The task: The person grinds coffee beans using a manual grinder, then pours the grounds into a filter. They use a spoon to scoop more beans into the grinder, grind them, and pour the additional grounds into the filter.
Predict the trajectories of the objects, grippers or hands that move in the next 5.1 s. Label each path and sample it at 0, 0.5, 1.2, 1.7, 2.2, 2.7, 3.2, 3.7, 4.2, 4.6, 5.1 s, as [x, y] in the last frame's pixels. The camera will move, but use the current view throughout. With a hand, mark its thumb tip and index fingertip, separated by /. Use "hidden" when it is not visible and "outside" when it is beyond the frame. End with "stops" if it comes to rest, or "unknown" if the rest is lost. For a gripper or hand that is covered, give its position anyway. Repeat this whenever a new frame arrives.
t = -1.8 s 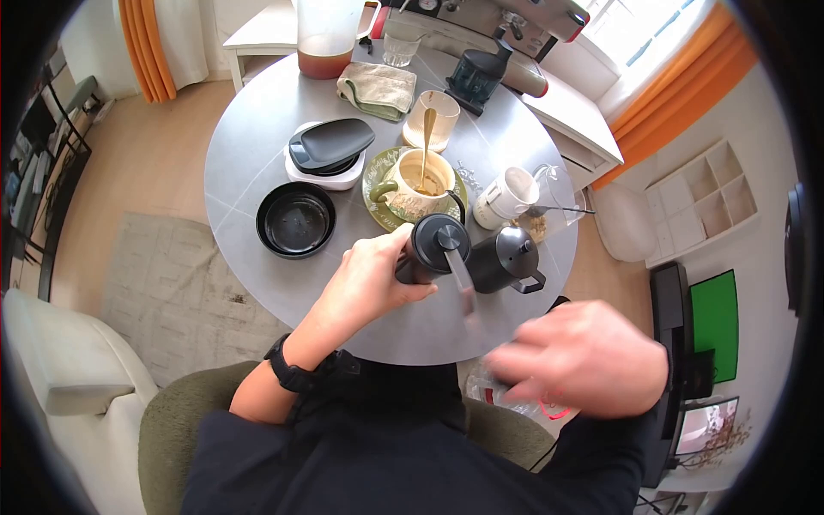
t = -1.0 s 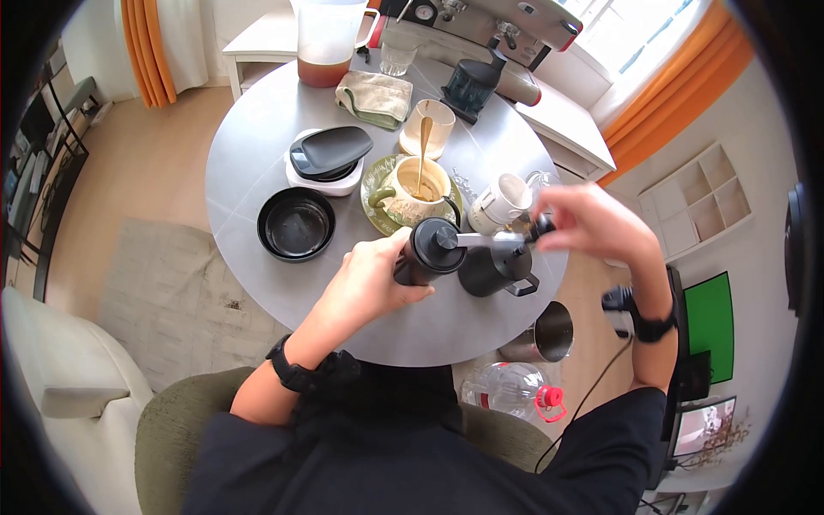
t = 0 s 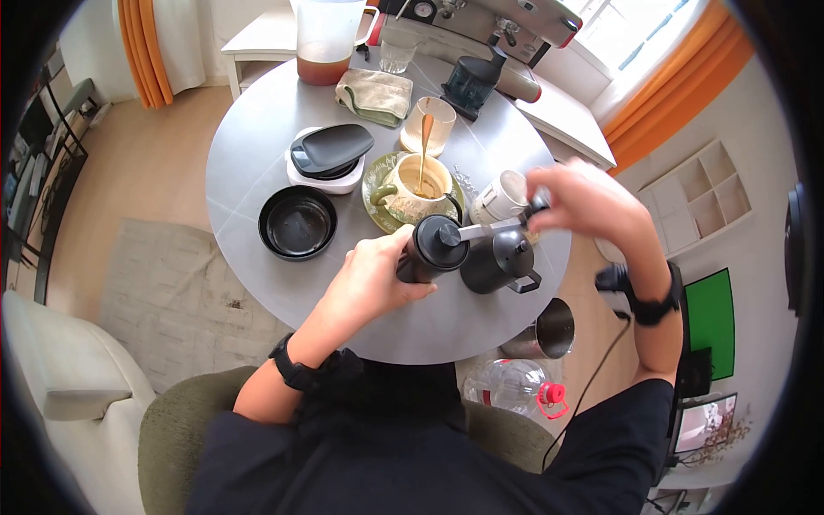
black manual coffee grinder: [425, 256] [428, 247] [424, 258] [424, 263] [425, 257] [421, 267] [423, 257] [464, 321] [433, 358] [404, 319] [396, 314]
grinder lid with crank handle: [445, 237] [436, 241] [448, 240] [436, 249] [446, 240] [438, 260] [433, 234] [489, 273] [432, 328] [400, 287] [395, 278]
small glass grinder jar: hidden hidden hidden hidden hidden hidden hidden [468, 385] [460, 386] [418, 349] [404, 346]
left hand: [429, 287]/[413, 254] [424, 287]/[411, 258] [425, 291]/[418, 242] [424, 286]/[408, 255] [427, 290]/[421, 243] [429, 288]/[417, 246] [436, 290]/[426, 243] [512, 366]/[504, 291] [474, 391]/[475, 314] [453, 340]/[439, 271] [446, 331]/[434, 270]
right hand: [536, 232]/[538, 201] [378, 353]/[366, 331] [547, 285]/[553, 250] [308, 232]/[321, 186] [553, 301]/[556, 263] [309, 231]/[330, 195] [508, 295]/[512, 255] [458, 405]/[415, 351] [430, 416]/[403, 371] [389, 380]/[399, 309] [375, 374]/[397, 300]

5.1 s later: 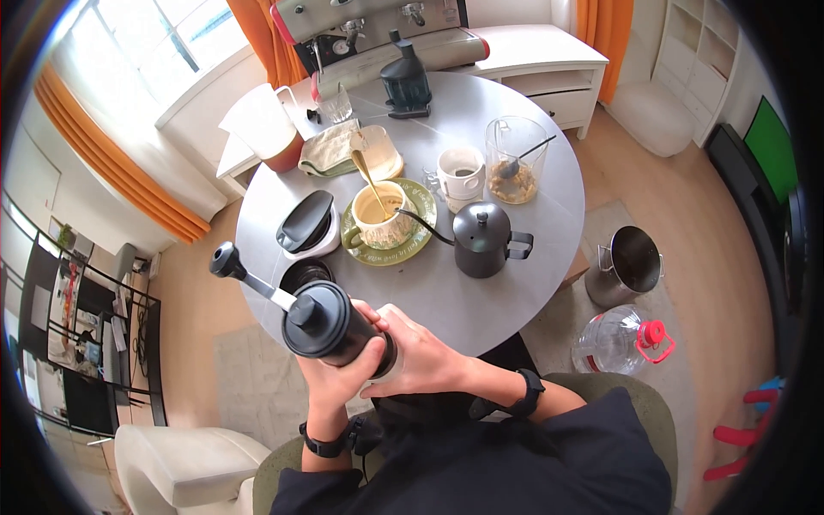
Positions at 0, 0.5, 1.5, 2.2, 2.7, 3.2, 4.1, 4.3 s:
black manual coffee grinder: [348, 337] [322, 333] [223, 315] [222, 302] [222, 291] [282, 284] [288, 319] [277, 316]
grinder lid with crank handle: [308, 314] [284, 299] [199, 294] [193, 283] [188, 273] [236, 259] [233, 285] [221, 290]
small glass grinder jar: [386, 359] [367, 375] [297, 204] [297, 208] [307, 289] [364, 315] [374, 360] [367, 345]
left hand: [381, 340]/[346, 294] [346, 337]/[329, 303] [234, 302]/[221, 296] unknown
right hand: [366, 389]/[366, 323] [358, 404]/[348, 336] [304, 224]/[296, 166] [310, 223]/[292, 181] [303, 321]/[319, 267] [339, 335]/[369, 295] [373, 306]/[340, 340] [390, 303]/[343, 329]

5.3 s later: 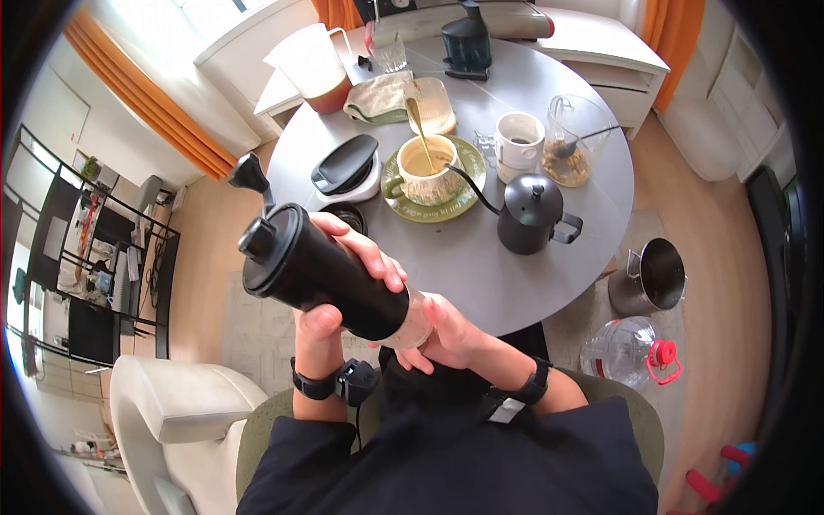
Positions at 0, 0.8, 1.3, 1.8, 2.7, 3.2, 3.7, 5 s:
black manual coffee grinder: [331, 277] [248, 216] [261, 120] [317, 110] [327, 115] stops
grinder lid with crank handle: [264, 243] [200, 185] [236, 105] [297, 95] [311, 98] stops
small glass grinder jar: [409, 322] [308, 260] [290, 149] [336, 136] hidden hidden hidden hidden
black oval dosing tray: [345, 162] [345, 162] [345, 162] [345, 162] [345, 162] [343, 162] [424, 117] [342, 152]
left hand: [326, 321]/[338, 222] [219, 210]/[245, 176] [264, 107]/[252, 106] [323, 101]/[310, 104] [336, 113]/[319, 116] [345, 181]/[316, 161] [414, 149]/[397, 96] [349, 175]/[310, 150]
right hand: [430, 298]/[374, 312] [478, 363]/[458, 366] [543, 370]/[520, 352] [561, 348]/[537, 323] [552, 317]/[542, 319] [571, 284]/[563, 277] [568, 236]/[575, 209] [562, 239]/[565, 251]

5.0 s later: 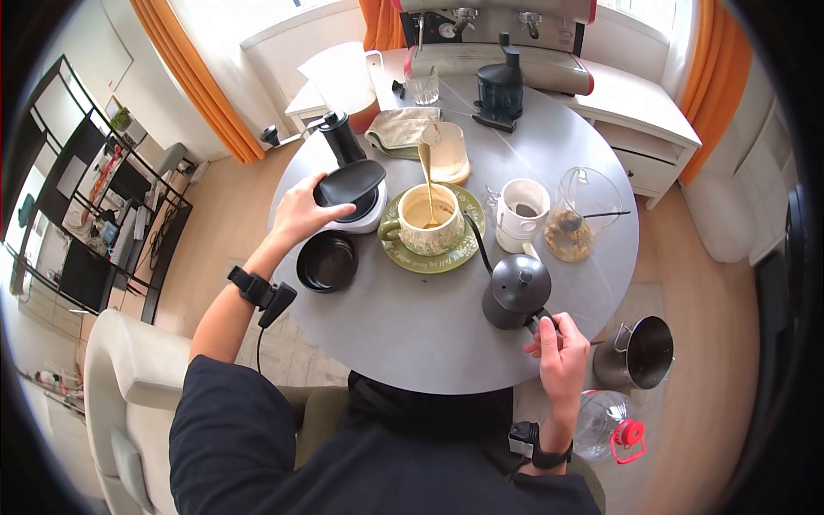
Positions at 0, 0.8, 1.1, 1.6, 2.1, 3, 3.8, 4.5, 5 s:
black gooseneck kettle: [516, 291] [515, 293] [528, 295] [596, 281] [615, 268] [614, 266] [605, 261] [610, 250] [608, 253]
left hand: [351, 208]/[321, 174] [314, 238]/[302, 211] [287, 302]/[301, 298] [349, 332]/[325, 346] stops
right hand: [540, 319]/[541, 329] [538, 324]/[537, 339] [554, 331]/[550, 343] [633, 316]/[624, 332] [653, 295]/[649, 318] [653, 288]/[655, 314] [642, 283]/[651, 306] [647, 270]/[659, 296] [653, 273]/[650, 304]

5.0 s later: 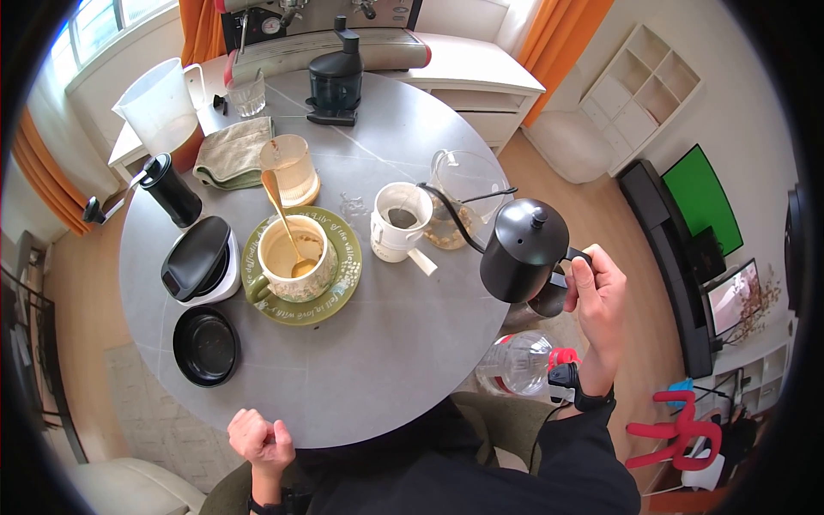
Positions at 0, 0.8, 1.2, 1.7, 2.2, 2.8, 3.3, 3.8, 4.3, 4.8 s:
black gooseneck kettle: [524, 248] [422, 344] [409, 351] stops
white cylindrical coffee filter: [402, 212] [402, 212] [402, 212] [406, 199] [374, 187] [254, 202] [253, 216] [266, 234] [261, 231] [256, 228]
small white cup with stick handle: [393, 245] [393, 245] [393, 245] [394, 243] [378, 234] [313, 204] [317, 197] [304, 115] [294, 117] [301, 116]
left hand: [279, 421]/[266, 441] [377, 248]/[367, 185] [416, 241]/[408, 164] [420, 226]/[411, 144] [393, 213]/[373, 115] [269, 225]/[229, 148] [266, 238]/[227, 166] [275, 256]/[240, 197] unknown
right hand: [574, 254]/[573, 278] [464, 354]/[469, 357] [475, 331]/[468, 332] [424, 259]/[416, 274] [402, 245]/[400, 266] [343, 233]/[355, 250] [346, 223]/[351, 237] [320, 136]/[325, 148] [307, 133]/[326, 155] [317, 126]/[319, 144]

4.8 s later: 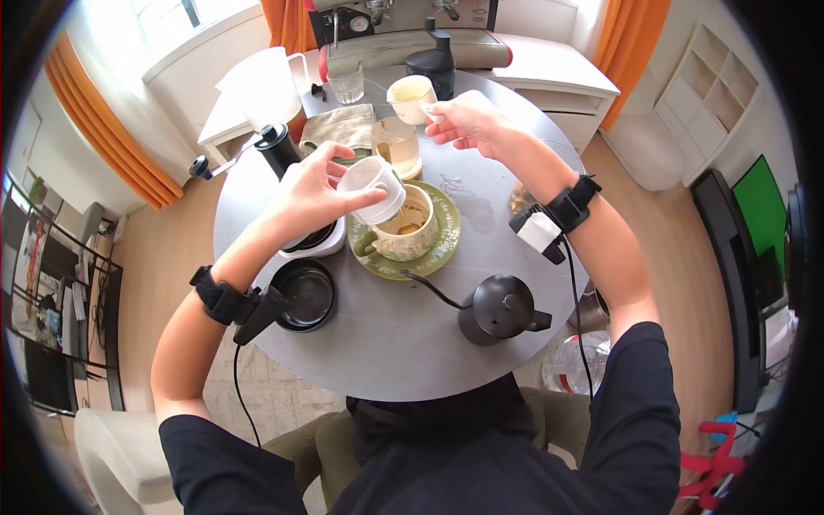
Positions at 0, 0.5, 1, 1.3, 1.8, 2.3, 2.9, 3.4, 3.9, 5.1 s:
black manual coffee grinder: [279, 152] [279, 152] [279, 152] [279, 152] [288, 161] [269, 133] [436, 323] stops
grinder lid with crank handle: [268, 135] [268, 135] [268, 135] [268, 135] [274, 134] [252, 109] [441, 313] [440, 294] [341, 375] [371, 379]
small glass grinder jar: hidden hidden hidden hidden hidden [286, 159] hidden hidden [451, 342] [451, 342]
black gooseneck kettle: [497, 309] [497, 309] [497, 309] [497, 309] [495, 305] [506, 271] stops
white cylindrical coffee filter: [372, 188] [460, 162] [496, 196] stops
small white cup with stick handle: [412, 99] [494, 206] [495, 230] [492, 229] stops
left hand: [383, 195]/[348, 157] [478, 176]/[441, 118] [513, 220]/[494, 161] [505, 217]/[484, 151] [300, 150]/[270, 124] [278, 114]/[254, 99] [469, 336]/[465, 286] [452, 311]/[443, 274] [328, 359]/[341, 363] [361, 363]/[369, 367]
right hand: [428, 108]/[428, 123] [512, 225]/[506, 244] [513, 235]/[505, 253] [519, 239]/[514, 252] [531, 321]/[531, 316] [548, 283]/[558, 264] [430, 353]/[461, 286] [442, 350]/[464, 285] [587, 168]/[606, 183] [578, 171]/[579, 169]

